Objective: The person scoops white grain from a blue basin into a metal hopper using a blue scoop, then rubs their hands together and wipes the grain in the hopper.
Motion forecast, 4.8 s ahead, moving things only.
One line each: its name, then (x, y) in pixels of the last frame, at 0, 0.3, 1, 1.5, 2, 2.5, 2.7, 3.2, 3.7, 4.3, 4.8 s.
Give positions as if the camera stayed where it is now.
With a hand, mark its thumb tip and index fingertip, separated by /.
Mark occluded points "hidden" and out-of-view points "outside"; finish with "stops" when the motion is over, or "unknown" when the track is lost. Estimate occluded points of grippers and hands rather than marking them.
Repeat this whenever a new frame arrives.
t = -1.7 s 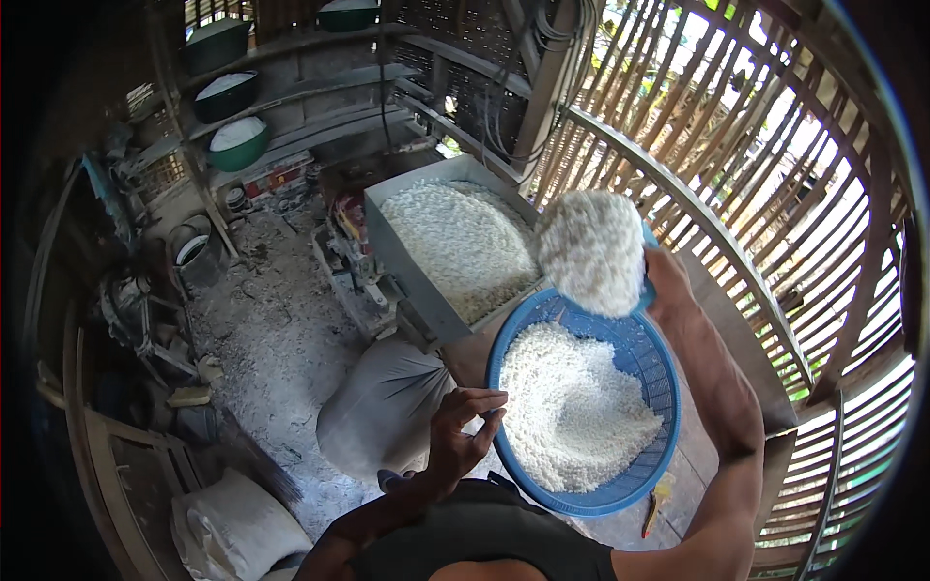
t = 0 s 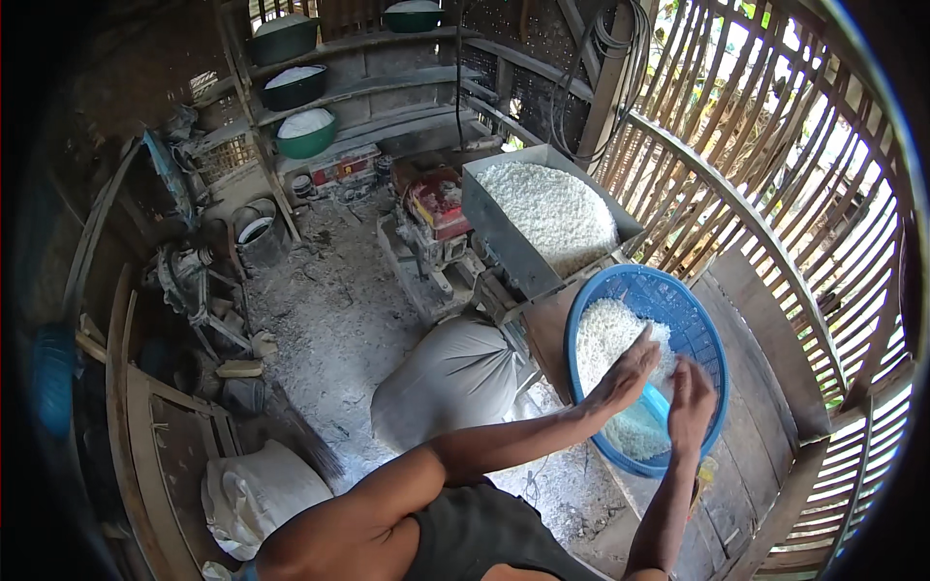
left hand: (654, 345)/(650, 333) (669, 349)/(672, 334) (479, 497)/(471, 495) (463, 499)/(457, 490) (402, 493)/(392, 492) (374, 482)/(371, 481) (382, 491)/(381, 488) (383, 486)/(372, 481) (382, 488)/(373, 481) (381, 480)/(368, 478) (389, 471)/(386, 467)
right hand: (690, 372)/(683, 368) (680, 376)/(684, 349) (637, 530)/(632, 530) (529, 539)/(522, 541) (516, 529)/(516, 533) (494, 531)/(504, 528) (490, 528)/(495, 526) (492, 528)/(493, 525) (490, 519)/(491, 515) (501, 536)/(497, 538) (530, 496)/(537, 489)

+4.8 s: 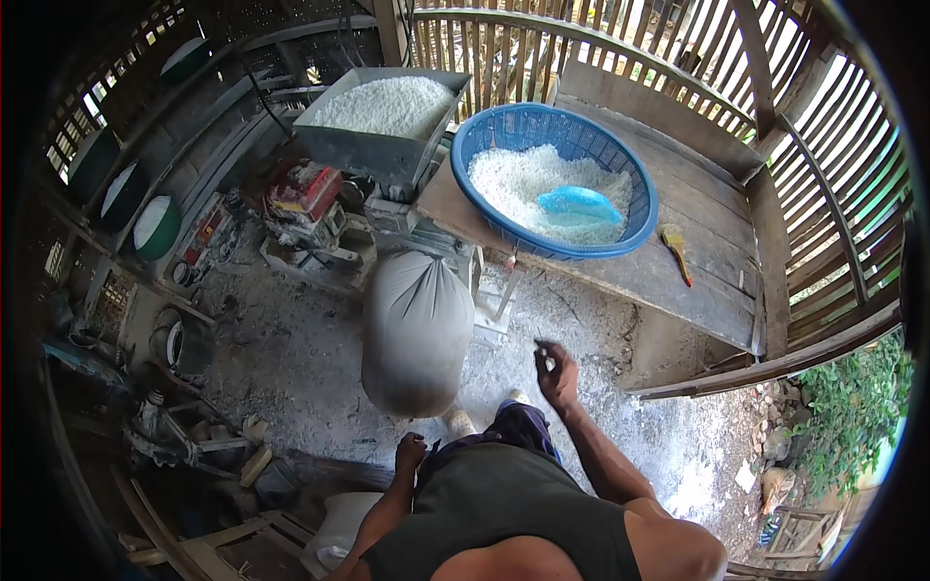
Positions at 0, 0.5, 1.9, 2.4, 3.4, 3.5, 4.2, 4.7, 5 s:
light blue plastic scoop bowl: (580, 209) (570, 206) (571, 201) (499, 83) (528, 65) (570, 106) (529, 213) (558, 181) (523, 101)
left hand: (424, 438)/(420, 438) (507, 245)/(491, 217) (497, 180)/(472, 162) (491, 174)/(460, 154) (482, 199)/(448, 174) (480, 201)/(444, 179) (486, 189)/(455, 174) (474, 188)/(447, 169) (471, 189)/(442, 169)
right hand: (543, 355)/(542, 344) (585, 193)/(575, 183) (591, 191)/(585, 195) (531, 70)/(517, 74) (559, 52)/(543, 41) (591, 91)/(578, 81) (546, 204)/(541, 205) (584, 195)/(580, 186) (549, 96)/(536, 97)

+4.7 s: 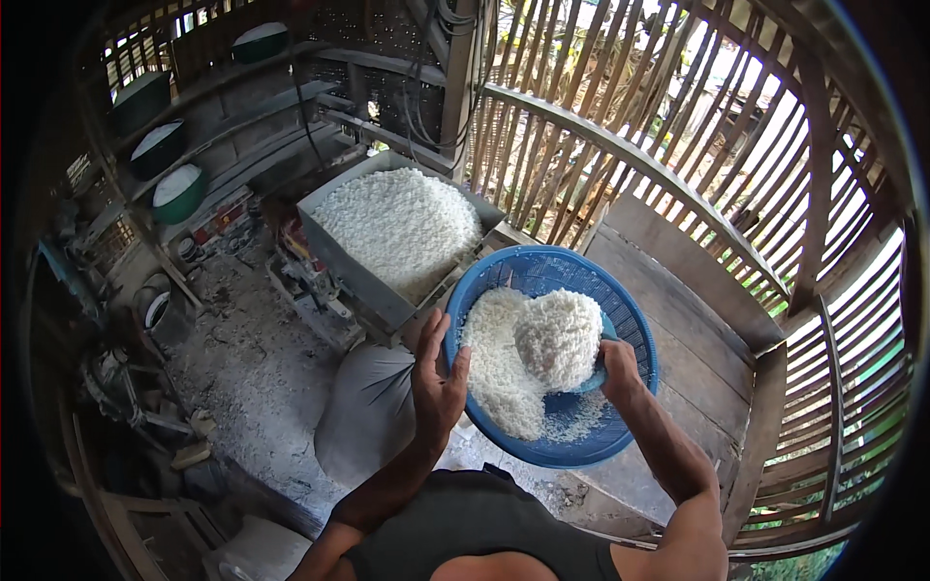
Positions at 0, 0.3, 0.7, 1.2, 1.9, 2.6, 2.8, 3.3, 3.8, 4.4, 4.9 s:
large blue plastic colander basin: (551, 356) (551, 356) (551, 356) (551, 356) (551, 356) (554, 357) (543, 352) (551, 354) (549, 353) (570, 360) (574, 358)
light blue plastic scoop bowl: (568, 344) (561, 254) (475, 160) (454, 111) (544, 397) (557, 410) (545, 403) (551, 405) (548, 402) (569, 412) (576, 425)
left hand: (468, 352)/(448, 318) (462, 356)/(441, 319) (448, 368)/(429, 336) (447, 370)/(430, 338) (513, 365)/(520, 341) (493, 312)/(467, 284) (453, 333)/(427, 301) (460, 328)/(435, 302) (457, 321)/(451, 290) (497, 313)/(502, 264) (504, 335)/(510, 285)
right hand: (589, 367)/(589, 357) (593, 256)/(579, 252) (519, 145)/(510, 130) (500, 104)/(500, 95) (560, 410)/(560, 381) (619, 328)/(630, 310) (621, 324)/(643, 310) (461, 283)/(465, 255) (583, 276)/(588, 271) (649, 309)/(660, 313) (652, 306)/(655, 322)

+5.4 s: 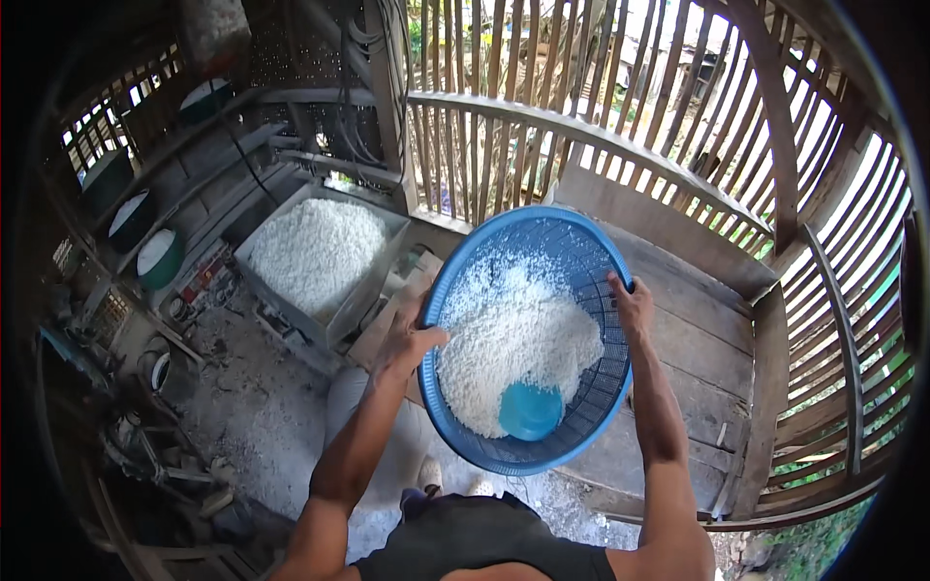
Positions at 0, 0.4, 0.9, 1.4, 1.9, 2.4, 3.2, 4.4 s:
large blue plastic colander basin: (526, 340) (587, 348) (606, 365) stops
light blue plastic scoop bowl: (530, 410) (580, 419) (623, 427) stops
left hand: (447, 325)/(457, 283) (515, 337)/(512, 303) (491, 362)/(486, 342) (378, 359)/(390, 348) (340, 367)/(357, 359) (312, 397)/(330, 388) (301, 446)/(308, 437) (393, 361)/(402, 348)
right hand: (615, 273)/(621, 288) (656, 354)/(658, 356) (648, 361)/(670, 338) (419, 348)/(470, 337) (460, 268)/(491, 271) (488, 232)/(495, 242) (471, 243)/(489, 246) (442, 291)/(441, 286)

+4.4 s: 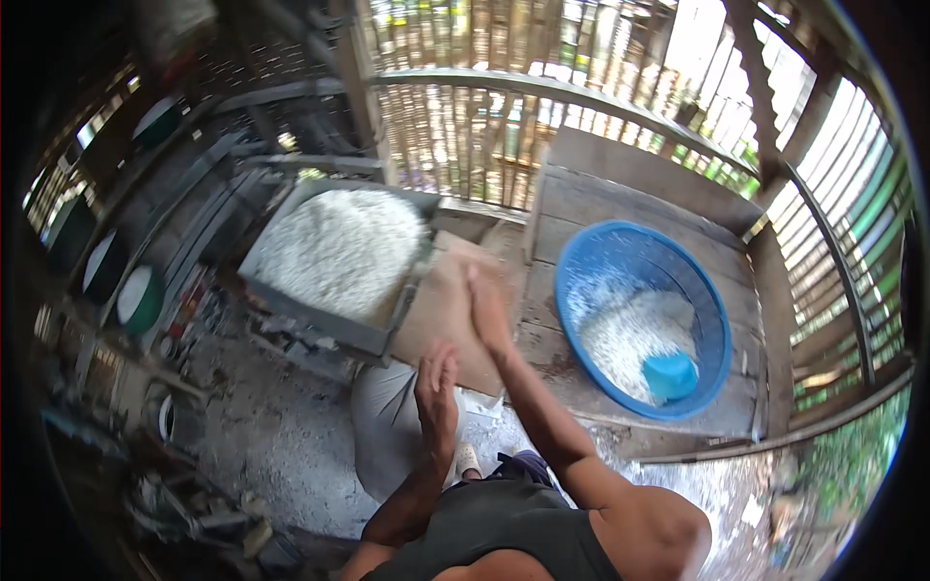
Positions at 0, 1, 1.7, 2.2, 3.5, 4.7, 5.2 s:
large blue plastic colander basin: (642, 321) (642, 321) (644, 318) (570, 321) (534, 315) stops
light blue plastic scoop bowl: (670, 375) (670, 375) (669, 373) (596, 386) (574, 372) stops
left hand: (444, 359)/(445, 344) (667, 460)/(659, 468) (583, 349)/(552, 336) (493, 365)/(477, 327) (534, 334)/(529, 312) (397, 330)/(374, 319) (402, 333)/(384, 318)
right hand: (475, 275)/(467, 270) (674, 496)/(682, 475) (716, 357)/(711, 353) (641, 393)/(650, 376) (561, 299)/(556, 276) (571, 320)/(571, 298) (571, 333)/(572, 311)

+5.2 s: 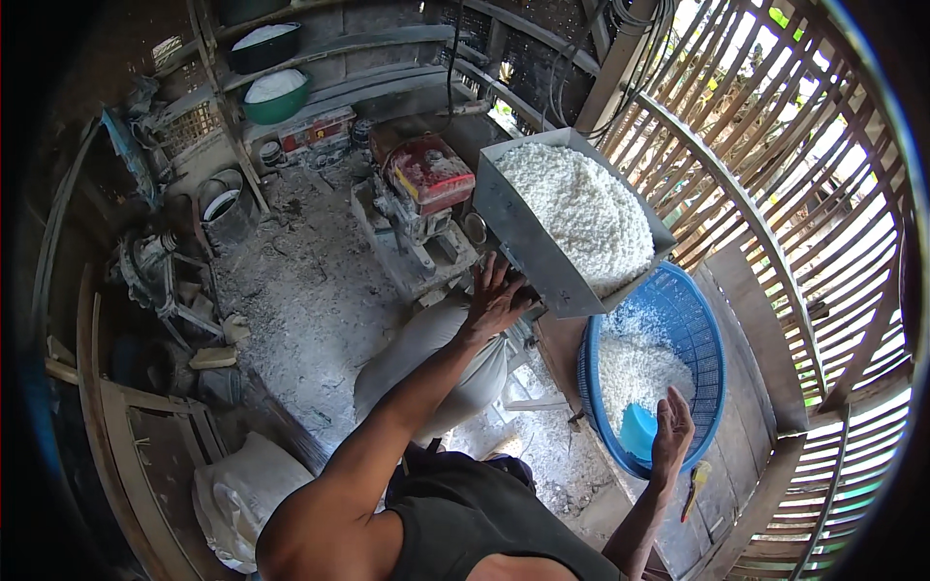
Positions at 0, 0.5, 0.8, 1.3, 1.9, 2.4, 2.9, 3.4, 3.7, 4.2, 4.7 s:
left hand: (526, 305)/(523, 283) (518, 305)/(524, 284) (525, 301)/(522, 277) (522, 299)/(515, 270) (519, 185)/(519, 167) (528, 160)/(528, 154) (514, 151)/(524, 149) (551, 189)/(545, 177) (577, 219)/(575, 216) (571, 280)/(567, 270) (558, 197)/(549, 181)
right hand: (663, 405)/(671, 390) (661, 409)/(670, 395) (661, 405)/(669, 392) (656, 407)/(664, 393) (635, 245)/(649, 237) (581, 162)/(579, 152) (537, 157)/(530, 154) (598, 176)/(599, 192) (622, 233)/(603, 230) (615, 277)/(577, 288) (632, 222)/(595, 217)

